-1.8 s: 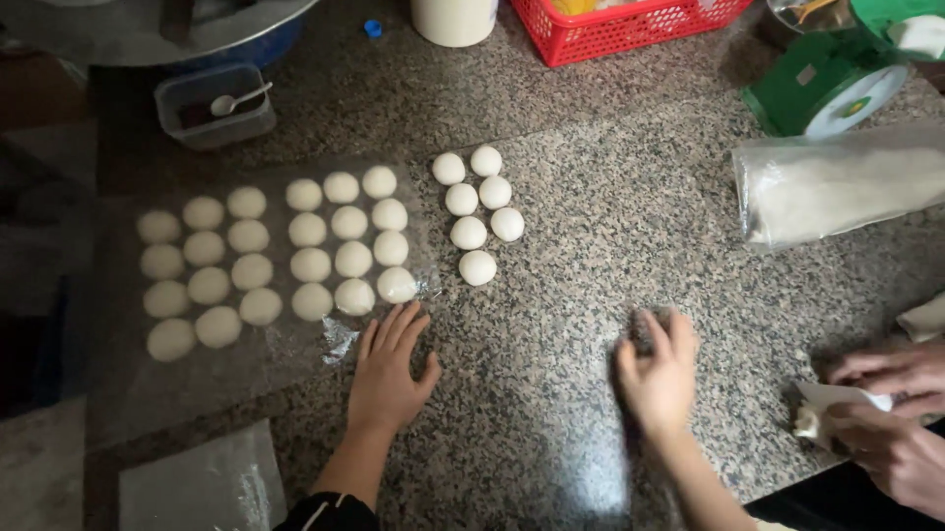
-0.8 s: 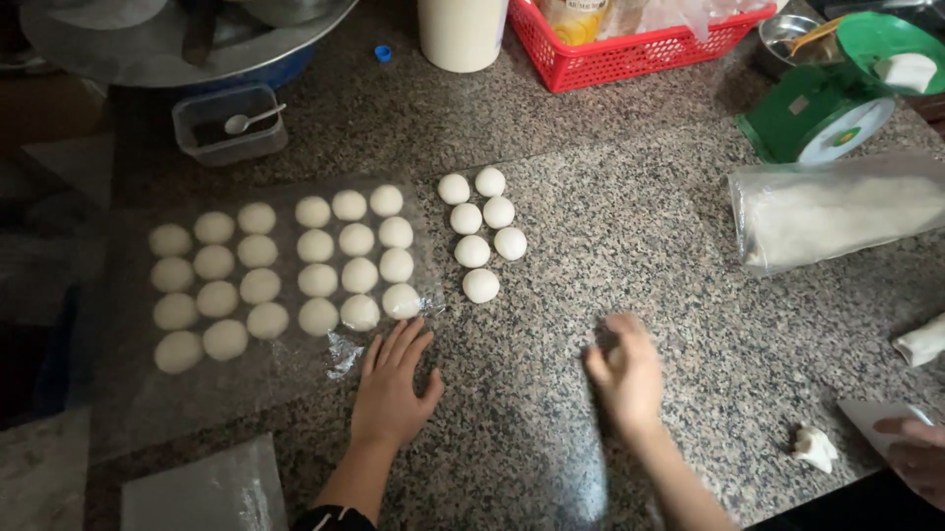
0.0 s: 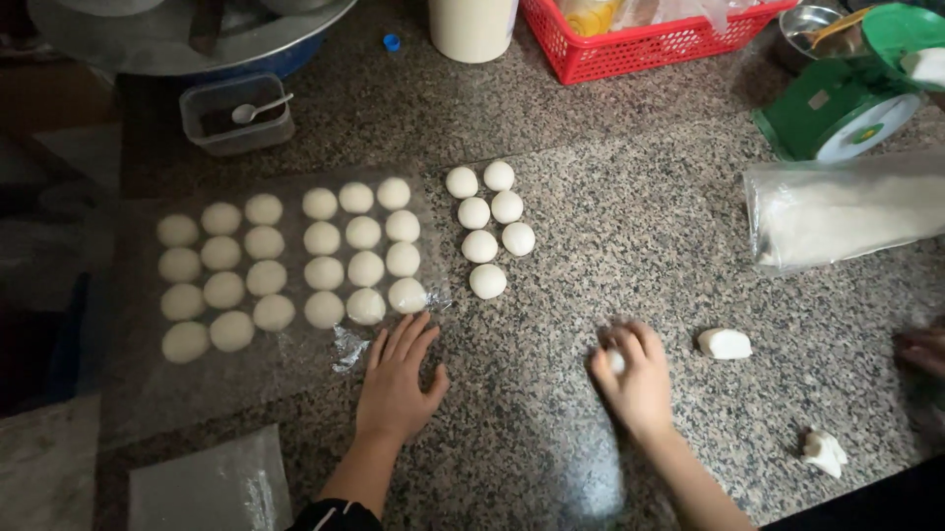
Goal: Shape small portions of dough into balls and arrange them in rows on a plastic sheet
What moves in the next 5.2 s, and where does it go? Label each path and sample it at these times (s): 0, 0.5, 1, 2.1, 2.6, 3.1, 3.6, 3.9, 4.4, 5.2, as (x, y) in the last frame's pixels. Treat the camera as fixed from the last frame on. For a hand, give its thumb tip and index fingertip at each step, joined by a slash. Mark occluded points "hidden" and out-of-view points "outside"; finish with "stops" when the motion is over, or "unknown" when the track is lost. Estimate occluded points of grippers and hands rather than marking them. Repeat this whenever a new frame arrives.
small white dough ball: (616, 360) (595, 350) (577, 352) (529, 276) stops
small white dough ball: (725, 344) (725, 344) (725, 344) (681, 358) (668, 385) (657, 378) (639, 375) (655, 399) (645, 370) (575, 371)
right hand: (593, 356)/(603, 337) (571, 345)/(591, 322) (563, 373)/(591, 335) (684, 350)/(671, 321) (656, 372)/(662, 346) (638, 368)/(647, 346) (620, 367)/(627, 343) (633, 391)/(637, 368) (626, 362)/(637, 332) (552, 384)/(582, 343)

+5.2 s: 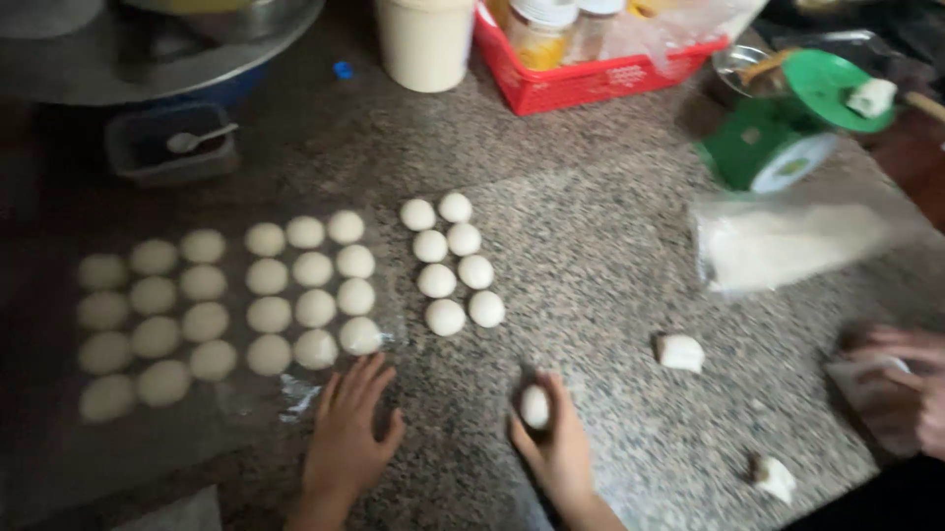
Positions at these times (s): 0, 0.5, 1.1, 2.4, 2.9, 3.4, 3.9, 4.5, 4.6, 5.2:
small white dough ball: (534, 406) (523, 204) (489, 202) stops
small white dough ball: (679, 351) (679, 351) (679, 351) (649, 458) (627, 464) (616, 463) (589, 466) (587, 424) (570, 393) (538, 425)
right hand: (512, 420)/(541, 375) (514, 232)/(548, 202) (544, 302)/(570, 281) (633, 454)/(638, 412) (611, 468)/(608, 438) (599, 456)/(598, 436) (570, 451)/(569, 441) (564, 411)/(570, 389) (550, 383)/(559, 357) (527, 421)/(532, 399)

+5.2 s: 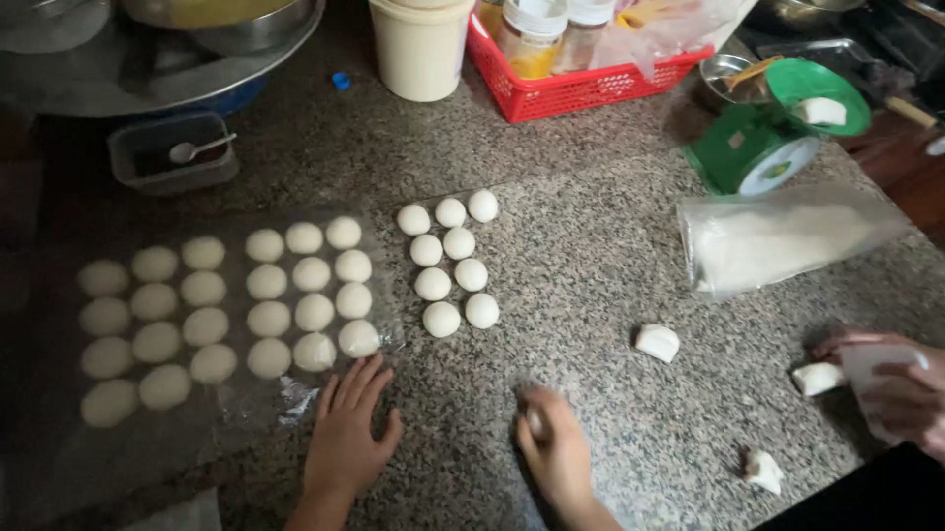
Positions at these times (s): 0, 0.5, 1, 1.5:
small white dough ball: (534, 422) (521, 425) (526, 225) (494, 233)
right hand: (524, 418)/(528, 396) (507, 437)/(526, 395) (508, 242)/(542, 207) (534, 314)/(569, 284)

